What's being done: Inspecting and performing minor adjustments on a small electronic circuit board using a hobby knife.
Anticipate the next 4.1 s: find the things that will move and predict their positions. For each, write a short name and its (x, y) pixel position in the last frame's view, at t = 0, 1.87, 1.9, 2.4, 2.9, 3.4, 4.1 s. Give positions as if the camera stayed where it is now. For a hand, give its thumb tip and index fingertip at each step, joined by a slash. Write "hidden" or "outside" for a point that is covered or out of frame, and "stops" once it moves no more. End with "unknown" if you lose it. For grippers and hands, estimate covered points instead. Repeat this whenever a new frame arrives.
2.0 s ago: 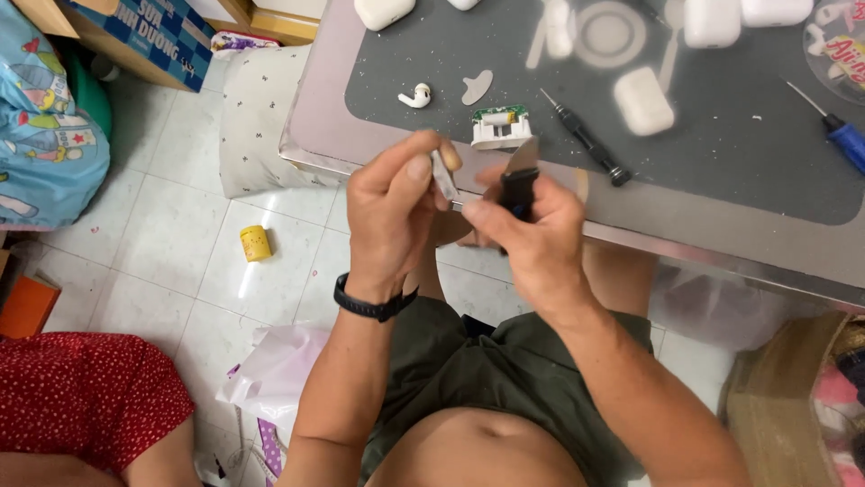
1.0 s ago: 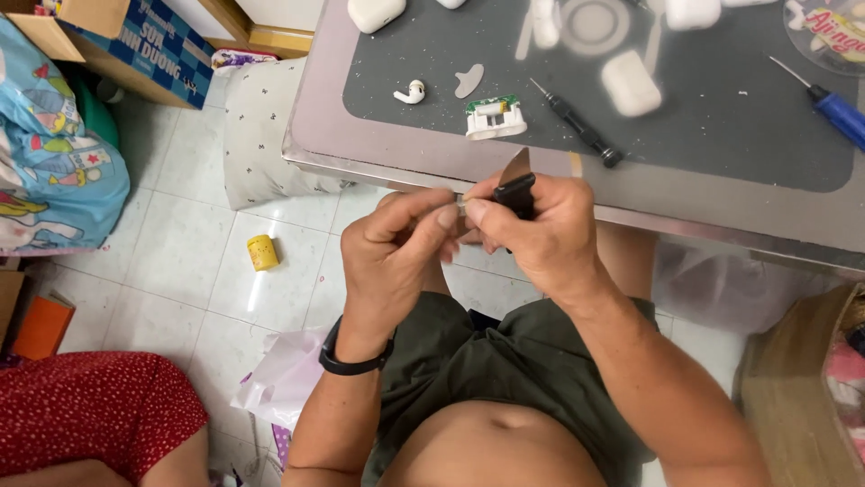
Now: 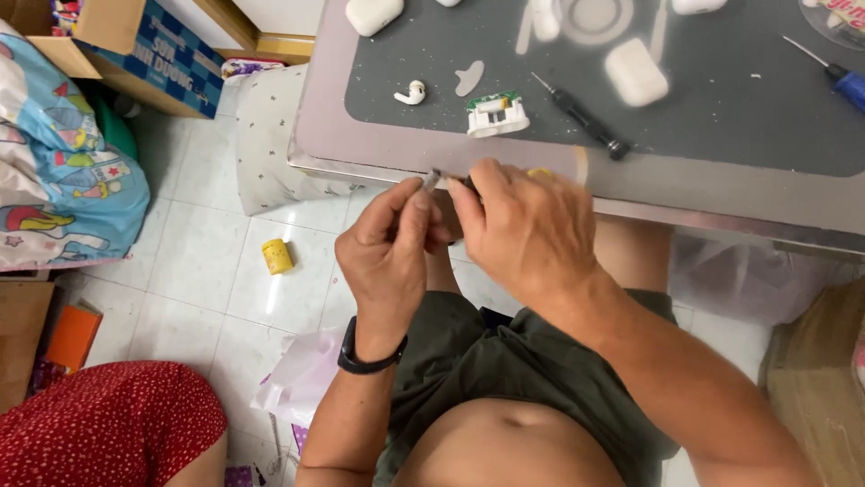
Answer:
small flat silver electronic component: (431, 180) (462, 184) (463, 184) (489, 217) (485, 240) (478, 233) (484, 247)
black-handled hobby knife: (462, 181) (732, 104) (731, 104) (547, 183) (539, 196) (549, 230) (504, 255)
left hand: (419, 196)/(421, 182) (454, 196)/(475, 158) (456, 196)/(476, 156) (503, 232)/(500, 203) (483, 265)/(493, 201) (487, 262)/(479, 203) (490, 278)/(487, 217)
right hand: (451, 182)/(491, 202) (731, 115)/(734, 76) (733, 113)/(737, 74) (510, 202)/(515, 159) (492, 230)/(496, 162) (534, 228)/(537, 216) (499, 243)/(521, 239)

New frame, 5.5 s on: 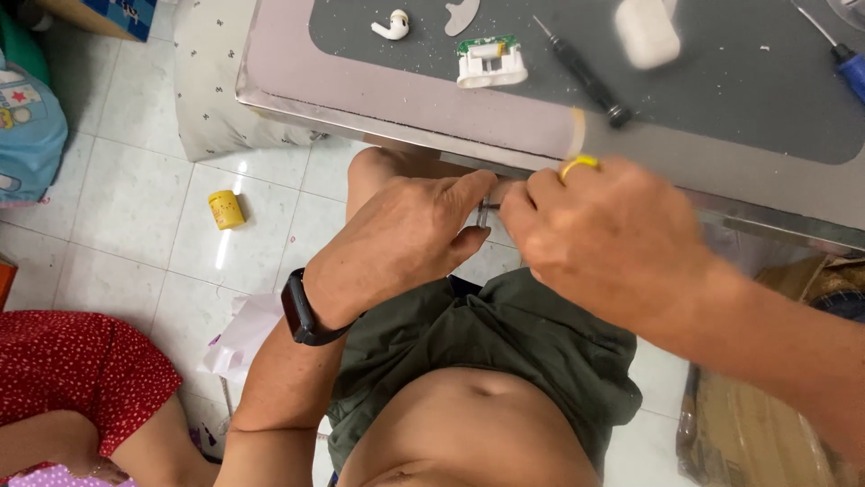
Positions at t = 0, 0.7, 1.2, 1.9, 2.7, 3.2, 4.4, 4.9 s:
small flat silver electronic component: (482, 212) (490, 216) (493, 212) (492, 209) (508, 204) (483, 233) (487, 232) (485, 226)
black-handled hobby knife: (495, 207) (503, 219) (511, 198) (522, 204) (537, 211) (556, 244) (554, 258) (555, 246)
left hand: (466, 228)/(473, 207) (481, 234)/(500, 189) (489, 243)/(501, 198) (490, 232)/(495, 194) (508, 212)/(512, 190) (488, 265)/(506, 193) (486, 264)/(503, 195) (485, 257)/(502, 189)
right hand: (541, 196)/(545, 202) (511, 215)/(562, 217) (522, 215)/(557, 212) (507, 238)/(551, 218) (497, 226)/(521, 244) (514, 215)/(525, 221) (502, 226)/(532, 228) (494, 225)/(538, 236)

